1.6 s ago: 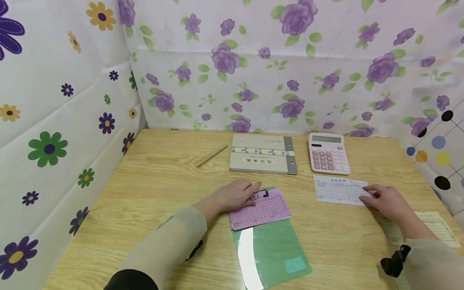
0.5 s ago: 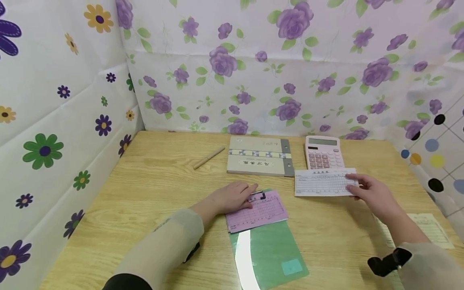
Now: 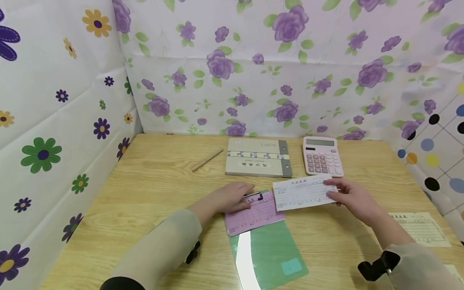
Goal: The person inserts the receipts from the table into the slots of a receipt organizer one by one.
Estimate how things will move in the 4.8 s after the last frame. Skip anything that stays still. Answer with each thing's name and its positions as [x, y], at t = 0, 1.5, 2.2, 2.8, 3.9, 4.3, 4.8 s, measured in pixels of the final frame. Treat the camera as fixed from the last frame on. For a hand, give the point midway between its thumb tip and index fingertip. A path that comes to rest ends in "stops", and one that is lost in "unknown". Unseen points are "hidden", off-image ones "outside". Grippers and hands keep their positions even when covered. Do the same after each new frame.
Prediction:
white receipt: [304, 193] [255, 222] [253, 219] [253, 212] stops
right hand: [319, 187] [267, 208] [264, 208] [262, 203] [327, 197] [363, 203] [394, 209]

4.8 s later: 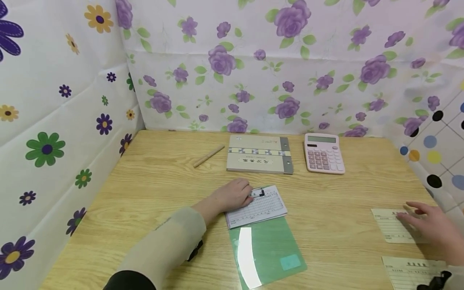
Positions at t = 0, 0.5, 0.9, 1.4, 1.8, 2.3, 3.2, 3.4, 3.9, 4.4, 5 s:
pale yellow receipt: [397, 226] [395, 222] [381, 218] [363, 210] [334, 206] [328, 202] [327, 201] [328, 202] [326, 202] [324, 206] [317, 188]
right hand: [395, 206] [406, 212] [393, 208] [373, 200] [344, 194] [356, 195] [349, 196] [348, 196] [347, 196] [345, 194] [340, 177]

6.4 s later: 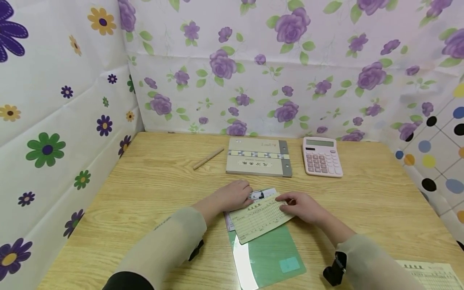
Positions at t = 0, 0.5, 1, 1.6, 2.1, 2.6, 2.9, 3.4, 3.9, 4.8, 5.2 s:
pale yellow receipt: [261, 218] [257, 220] [256, 218] [256, 211] stops
pale yellow receipt: [431, 275] [431, 275] [431, 275] [431, 275] [431, 275] [431, 275] [431, 275] [431, 275] [413, 270] [377, 260] [368, 251]
right hand: [274, 201] [266, 202] [265, 204] [263, 198] [267, 198] [306, 203] [337, 215] [387, 233] unknown

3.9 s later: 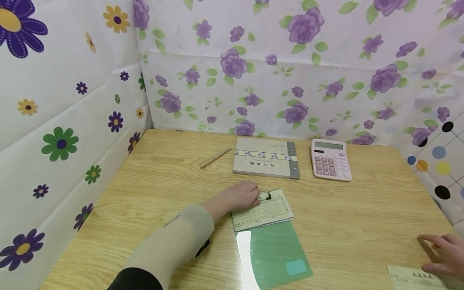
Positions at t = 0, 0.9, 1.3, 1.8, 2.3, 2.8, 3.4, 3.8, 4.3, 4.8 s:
pale yellow receipt: [431, 281] [394, 268] [384, 258] [382, 257] [371, 243] [358, 229] [338, 210] [324, 206] [288, 219] [269, 225]

